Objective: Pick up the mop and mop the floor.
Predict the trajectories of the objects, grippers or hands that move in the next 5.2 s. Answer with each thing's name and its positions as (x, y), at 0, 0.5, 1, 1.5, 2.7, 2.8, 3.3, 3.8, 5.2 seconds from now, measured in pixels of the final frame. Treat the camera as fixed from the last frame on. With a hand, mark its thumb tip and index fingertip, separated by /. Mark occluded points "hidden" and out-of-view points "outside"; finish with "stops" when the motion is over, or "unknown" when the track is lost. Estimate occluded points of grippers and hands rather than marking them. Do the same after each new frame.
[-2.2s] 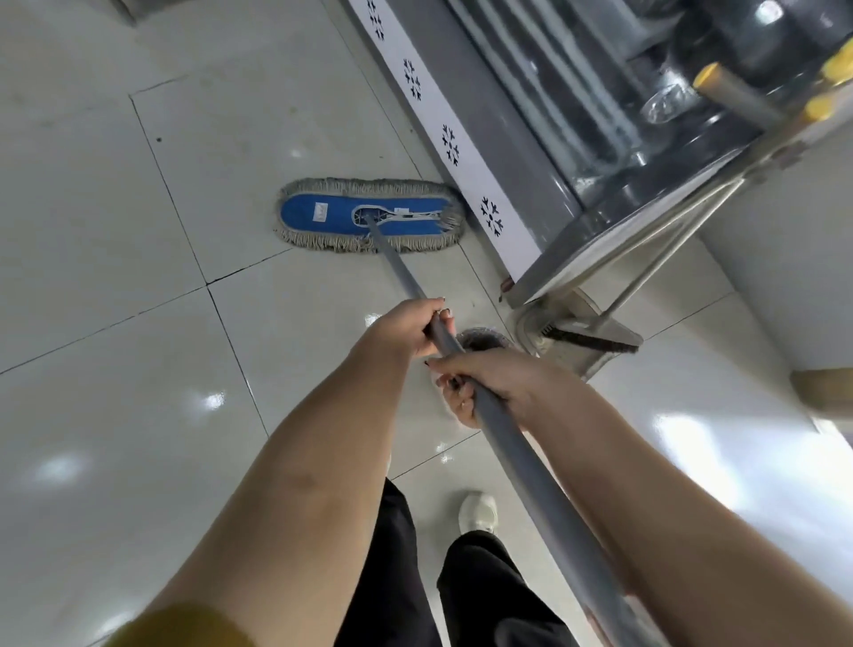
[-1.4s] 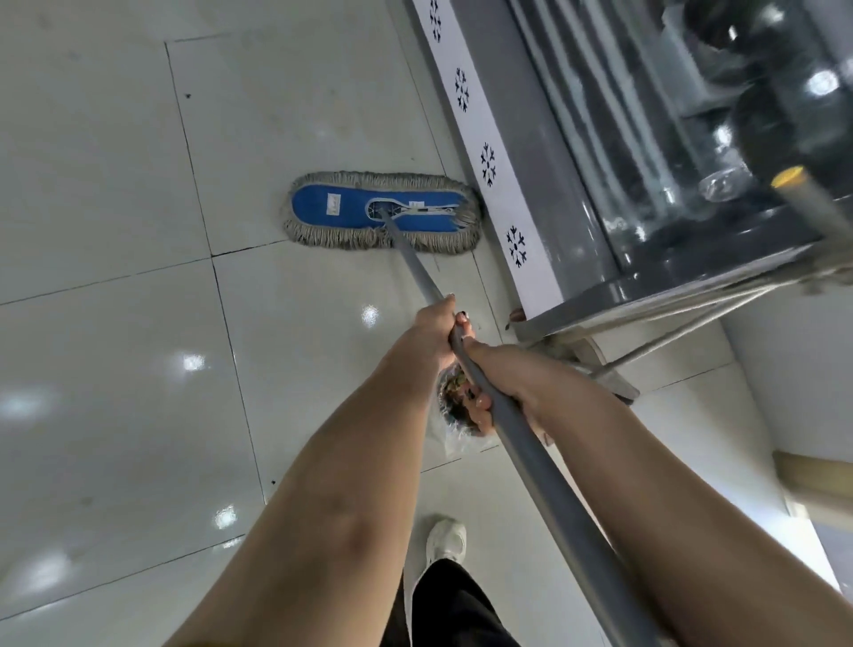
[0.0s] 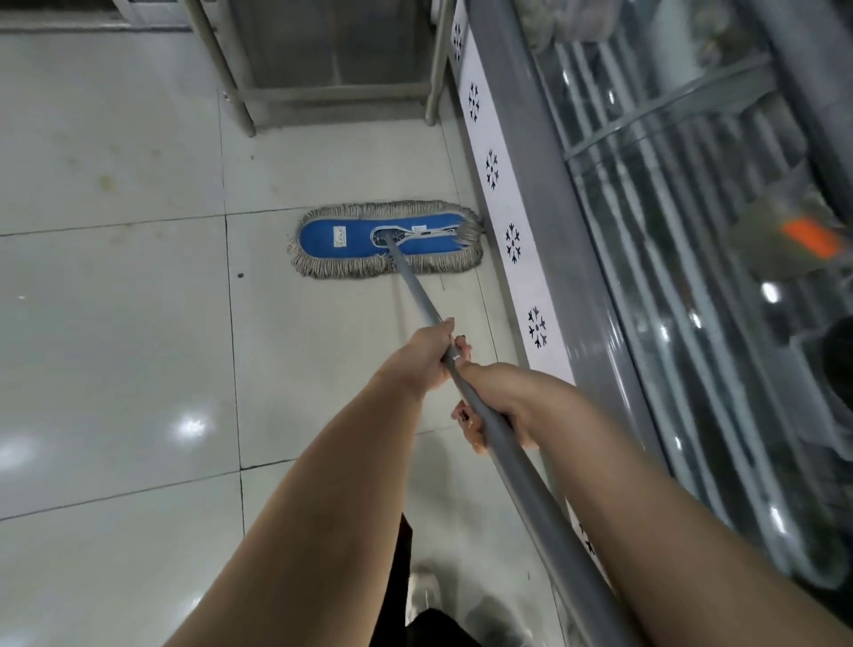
blue flat mop with grey handle: (389, 241) (344, 83) outside outside (217, 142) (211, 177) (148, 280) (88, 438) (75, 274)
left hand: (457, 324)/(459, 333) (411, 182)/(409, 190) (382, 85)/(379, 87) (333, 61)/(326, 64) (299, 253)/(290, 262) (298, 283)/(291, 294) (247, 379)/(231, 398) (221, 521)/(204, 544) (203, 362)/(187, 375)
right hand: (447, 356)/(458, 404) (388, 168)/(395, 208) (355, 52)/(359, 87) (294, 24)/(289, 59) (232, 269)/(224, 301) (227, 311)/(221, 345) (138, 450)/(132, 494) outside (76, 424)/(90, 470)

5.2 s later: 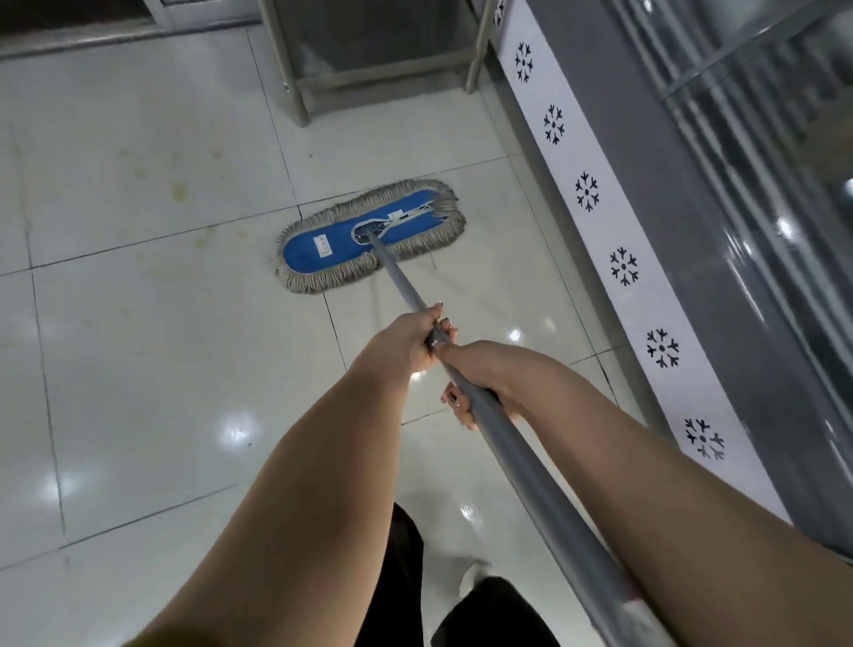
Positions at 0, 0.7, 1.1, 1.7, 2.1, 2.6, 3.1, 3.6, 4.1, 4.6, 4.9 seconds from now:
blue flat mop with grey handle: (372, 237) (313, 46) (291, 14) (310, 45) (350, 142) (320, 293) (344, 506) (398, 633) (315, 546) (121, 385) (42, 306)
left hand: (446, 309)/(444, 319) (376, 131)/(376, 139) (364, 110)/(364, 117) (382, 139)/(385, 144) (424, 218)/(434, 229) (404, 352)/(414, 365) (432, 503)/(445, 526) (477, 594)/(497, 629) (422, 533)/(432, 558) (265, 408)/(268, 424) (208, 341)/(208, 354)
right hand: (430, 351)/(445, 387) (360, 127)/(372, 152) (341, 96)/(350, 124) (367, 141)/(384, 151) (434, 248)/(455, 261) (416, 431)/(443, 444) outside outside outside (244, 486)/(254, 546) (170, 392)/(173, 441)

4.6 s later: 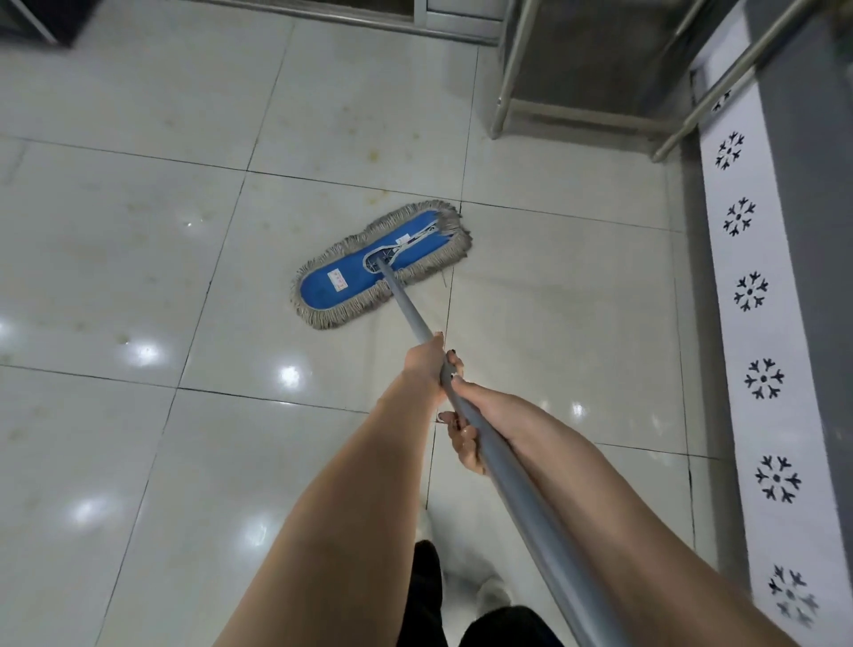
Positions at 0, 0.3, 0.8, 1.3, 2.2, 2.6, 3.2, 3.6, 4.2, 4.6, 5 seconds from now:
blue flat mop with grey handle: (382, 264) (349, 188) (320, 50) outside outside outside (154, 98) (143, 66) outside outside outside
left hand: (444, 336)/(447, 348) (420, 266)/(422, 275) (383, 140)/(384, 145) (333, 59)/(333, 71) (274, 19)/(273, 30) (262, 73)/(270, 96) (254, 211)/(251, 225) (238, 172)/(232, 187) (185, 75)/(179, 85) (171, 74)/(161, 76) (159, 106)/(150, 110)
right hand: (446, 378)/(446, 424) (414, 284)/(415, 318) (372, 126)/(368, 141) (308, 25)/(297, 31) outside (208, 43)/(202, 57) (173, 195)/(179, 217) (159, 150)/(162, 170) (114, 43)/(101, 50) (101, 35)/(82, 46) (68, 70)/(63, 86)

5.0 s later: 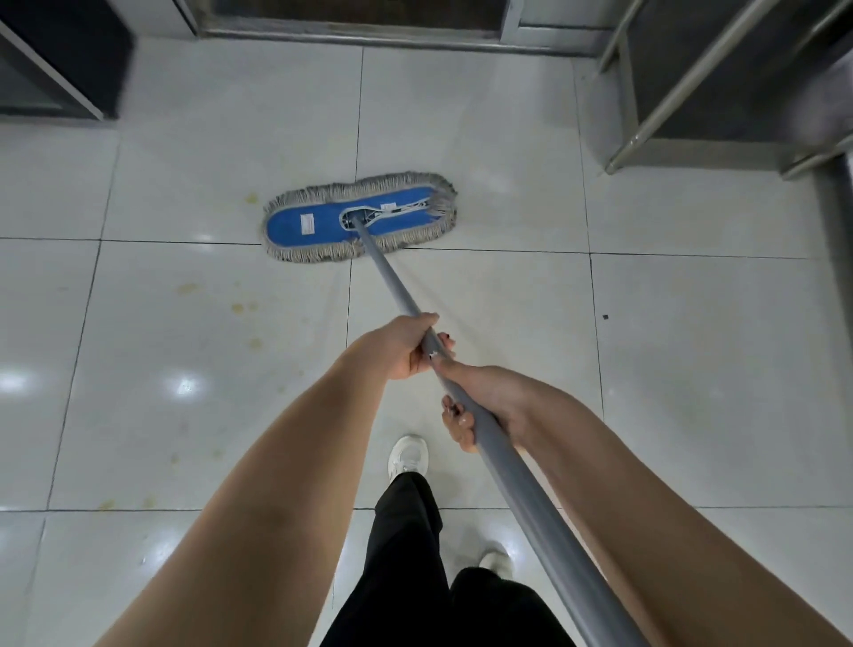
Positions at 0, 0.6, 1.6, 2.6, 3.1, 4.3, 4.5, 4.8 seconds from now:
blue flat mop with grey handle: (359, 220) (444, 557) (271, 487) (72, 244) (92, 296) outside outside outside
left hand: (441, 319)/(441, 332) (524, 582)/(531, 601) (390, 521)/(396, 544) (190, 306)/(186, 321) (211, 374)/(216, 387) outside outside outside
right hand: (423, 359)/(448, 401) outside outside (137, 349)/(138, 389) (155, 437)/(152, 487) outside outside outside

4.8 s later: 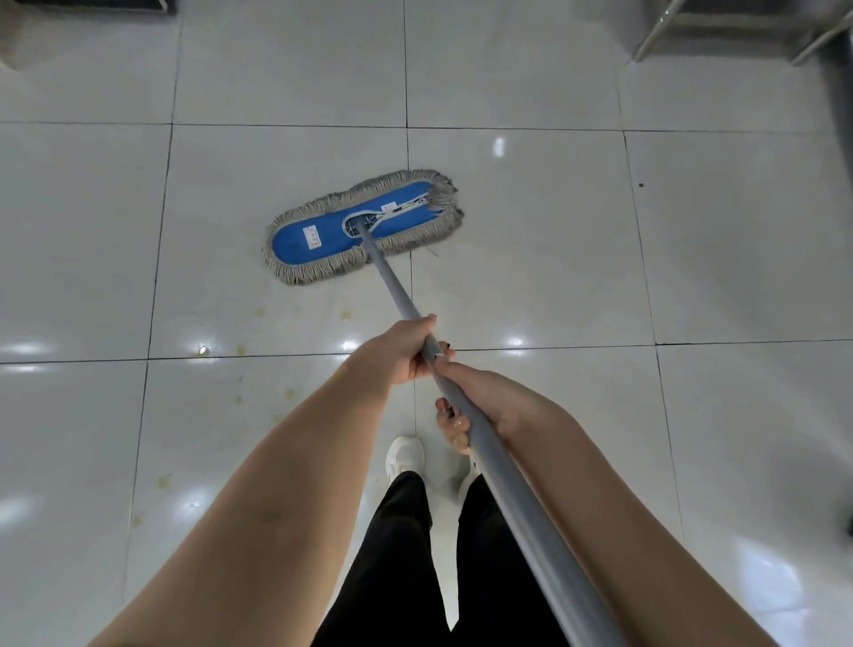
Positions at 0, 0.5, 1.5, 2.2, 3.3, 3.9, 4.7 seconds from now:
blue flat mop with grey handle: (363, 227) (321, 272) outside (286, 625) (126, 616) outside outside
left hand: (437, 319)/(433, 337) (417, 354)/(416, 375) outside outside outside outside outside
right hand: (426, 363)/(440, 405) (397, 407)/(410, 456) outside outside outside outside outside

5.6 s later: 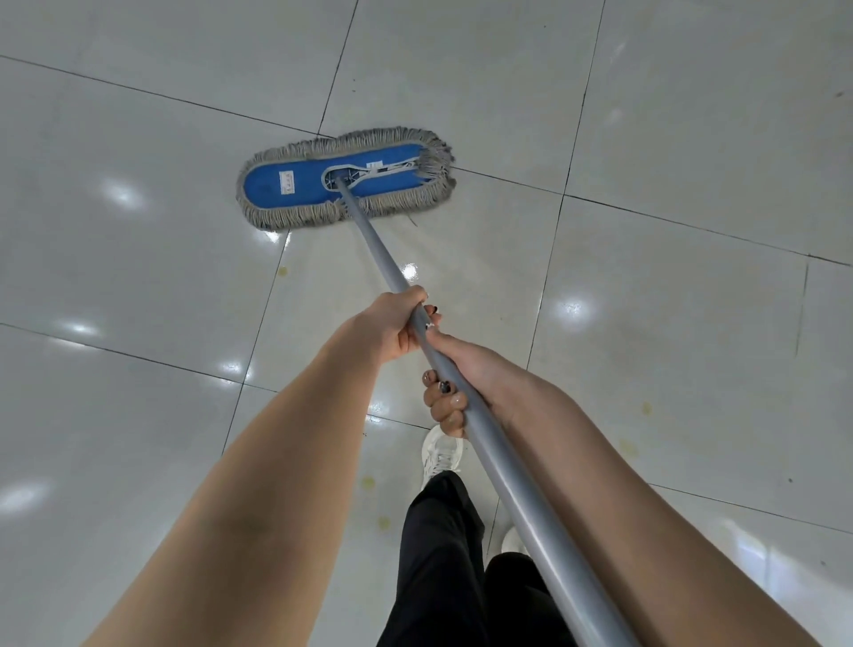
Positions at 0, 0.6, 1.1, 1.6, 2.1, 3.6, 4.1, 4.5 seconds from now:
blue flat mop with grey handle: (344, 180) (391, 383) outside outside (316, 609) outside outside outside
left hand: (426, 301)/(426, 305) (479, 475)/(482, 484) outside outside outside outside outside outside
right hand: (419, 328)/(434, 379) (490, 564)/(516, 637) outside outside outside outside outside outside

